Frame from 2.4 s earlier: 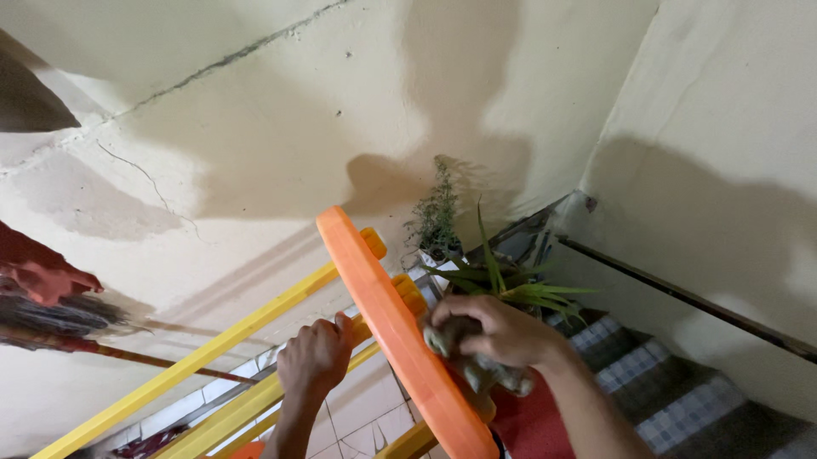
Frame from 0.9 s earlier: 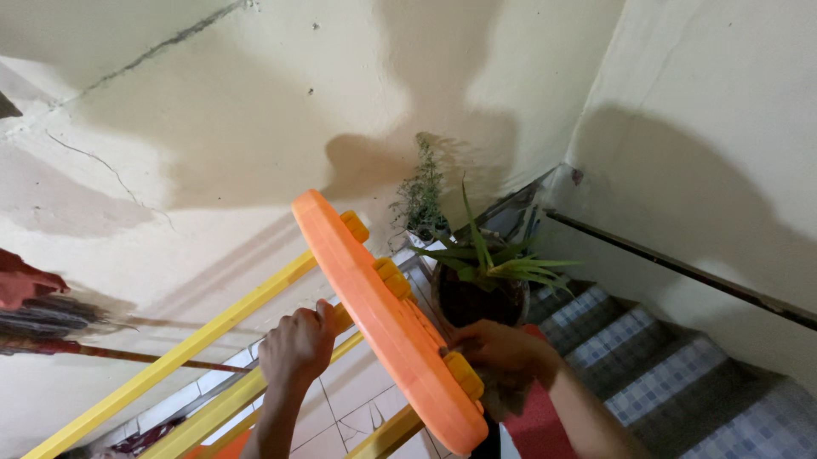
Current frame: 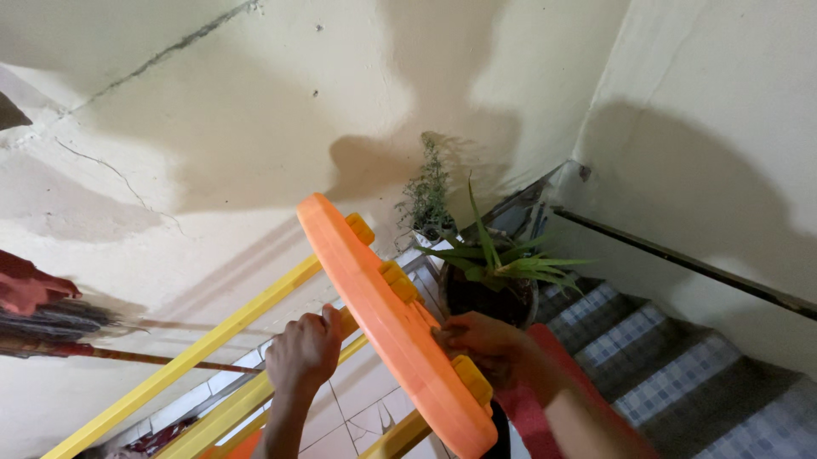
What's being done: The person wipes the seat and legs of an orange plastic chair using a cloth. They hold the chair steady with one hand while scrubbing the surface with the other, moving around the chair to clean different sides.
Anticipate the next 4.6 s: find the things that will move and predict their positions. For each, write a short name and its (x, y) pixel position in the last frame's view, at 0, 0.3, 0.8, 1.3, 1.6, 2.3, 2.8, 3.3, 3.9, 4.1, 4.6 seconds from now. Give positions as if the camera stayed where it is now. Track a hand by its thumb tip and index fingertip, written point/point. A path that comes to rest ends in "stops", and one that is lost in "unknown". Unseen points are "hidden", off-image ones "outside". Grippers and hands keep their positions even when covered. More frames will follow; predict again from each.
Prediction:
grey-green cleaning cloth: (483, 362) (444, 336) (438, 327) (431, 306) (433, 305) (354, 213) (324, 199) (320, 218) (342, 271) (320, 239) (409, 345)
right hand: (448, 343)/(439, 337) (427, 317)/(422, 308) (413, 299)/(403, 292) (395, 271)/(389, 266) (396, 278)/(387, 272) (357, 222)/(347, 207) (322, 197)/(315, 191) (316, 222)/(305, 210) (349, 279)/(334, 252) (321, 241)/(307, 221) (417, 355)/(403, 313)

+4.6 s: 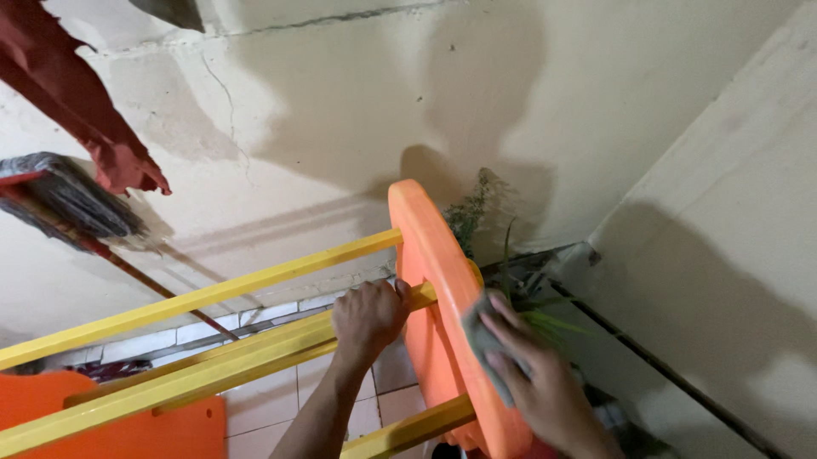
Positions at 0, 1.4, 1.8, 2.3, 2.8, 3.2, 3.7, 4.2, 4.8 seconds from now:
grey-green cleaning cloth: (485, 339) (524, 379) (520, 380) (505, 374) (485, 334) (491, 366) (483, 374) (479, 370) (461, 337)
left hand: (400, 282)/(383, 308) (392, 287)/(370, 316) (390, 286)/(369, 318) (391, 287)/(363, 312) (385, 293)/(360, 318) (381, 292)/(363, 321) (384, 294)/(360, 317) (387, 294)/(365, 316) (383, 319)/(373, 295)
right hand: (491, 350)/(486, 308) (518, 379)/(505, 355) (515, 388)/(504, 362) (502, 373)/(494, 363) (485, 338)/(476, 323) (489, 364)/(474, 349) (476, 362)/(470, 356) (470, 345)/(463, 343) (446, 303)/(443, 304)

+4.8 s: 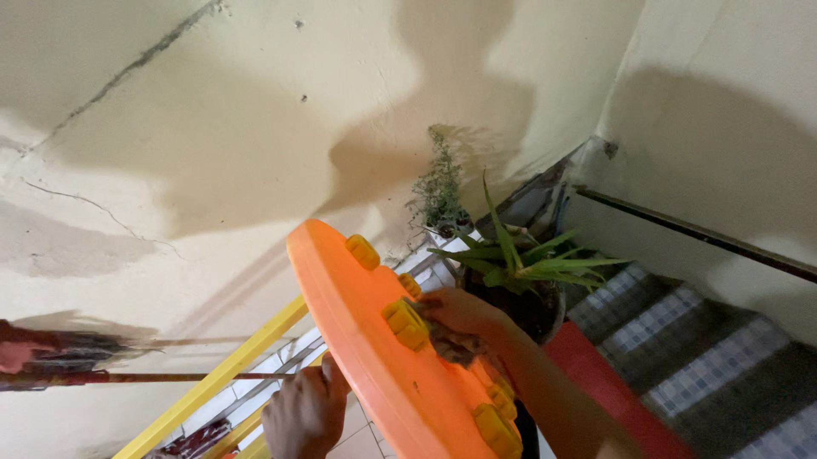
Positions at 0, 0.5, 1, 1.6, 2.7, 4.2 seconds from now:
grey-green cleaning cloth: (451, 340) (448, 341) (439, 322) (434, 316) (355, 257) (353, 256)
left hand: (342, 376)/(325, 352) (332, 371)/(326, 403) (329, 363)/(331, 400) (330, 364)/(325, 395) (330, 365)/(326, 407) (330, 363)/(326, 402)
right hand: (423, 311)/(422, 311) (416, 316)/(411, 309) (410, 303)/(397, 287) (410, 305)/(394, 290) (364, 257)/(354, 248) (355, 249)/(353, 244)

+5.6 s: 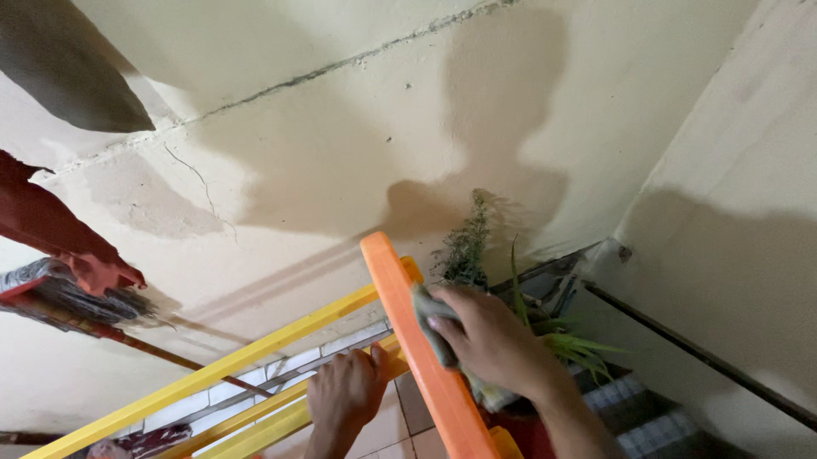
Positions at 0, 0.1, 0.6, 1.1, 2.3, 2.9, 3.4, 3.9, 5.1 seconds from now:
grey-green cleaning cloth: (437, 325) (415, 289) (438, 347) (454, 378) (422, 271) (382, 261) (448, 379) (435, 293) (437, 312)
right hand: (433, 317)/(434, 297) (420, 293)/(424, 287) (434, 347)/(446, 315) (455, 385)/(474, 370) (427, 288)/(441, 271) (378, 262)/(379, 230) (452, 395)/(455, 338) (441, 297)/(433, 270) (432, 301)/(423, 294)

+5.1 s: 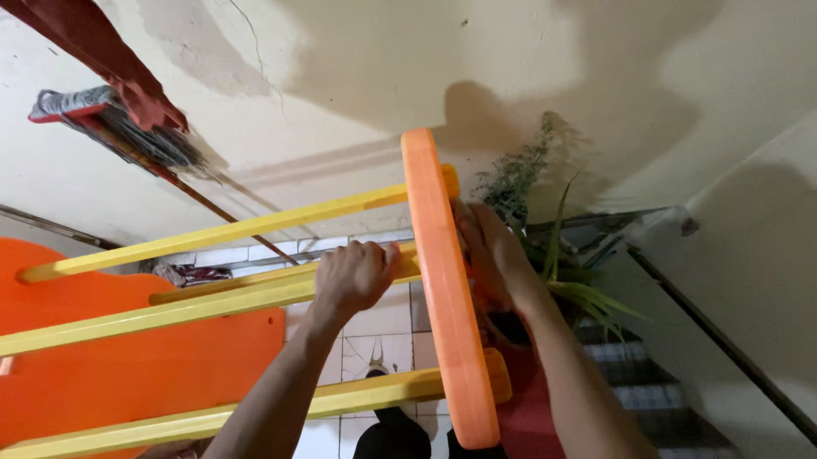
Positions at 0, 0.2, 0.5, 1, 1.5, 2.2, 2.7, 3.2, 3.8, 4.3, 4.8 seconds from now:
grey-green cleaning cloth: (463, 236) (463, 231) (463, 241) (471, 250) (474, 278) (479, 309) (479, 322) (480, 328) (486, 340) (483, 329) (494, 325)
left hand: (392, 245)/(373, 275) (393, 243)/(374, 274) (390, 246)/(372, 277) (389, 250)/(368, 285) (386, 251)/(366, 284) (385, 250)/(361, 280) (386, 253)/(362, 269) (379, 265)/(371, 251) (391, 252)/(371, 271) (391, 248)/(370, 280) (392, 244)/(368, 270)
right hand: (461, 224)/(454, 214) (464, 219)/(458, 205) (465, 241)/(464, 218) (476, 247)/(473, 223) (458, 239)/(449, 235) (472, 290)/(460, 281) (478, 303)/(473, 294) (479, 317)/(469, 313) (481, 324)/(478, 335) (484, 319)/(477, 310) (497, 310)/(485, 299)

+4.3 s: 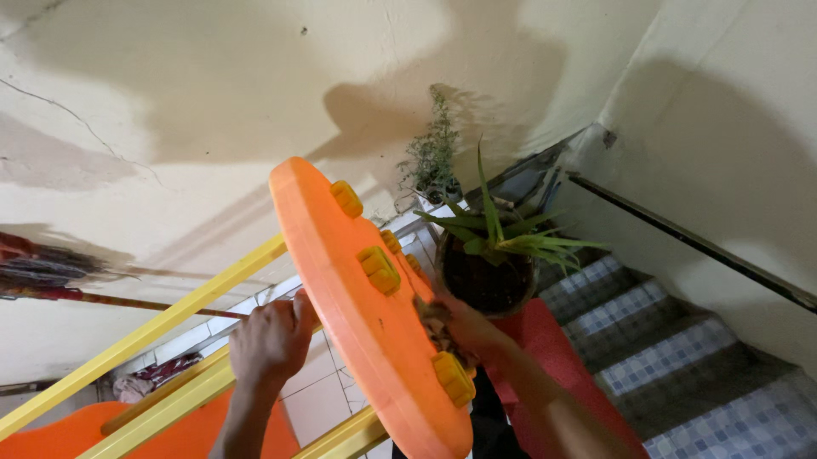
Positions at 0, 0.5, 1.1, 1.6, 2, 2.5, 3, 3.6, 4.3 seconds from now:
grey-green cleaning cloth: (439, 326) (433, 328) (417, 335) (424, 340) (420, 341) (428, 363) (432, 382) (423, 389) (415, 354)
right hand: (437, 317)/(428, 310) (431, 312)/(418, 305) (409, 331)/(389, 306) (413, 328)/(393, 302) (413, 332)/(390, 315) (428, 359)/(400, 337) (431, 376)/(406, 348) (426, 366)/(401, 341) (408, 333)/(390, 306)

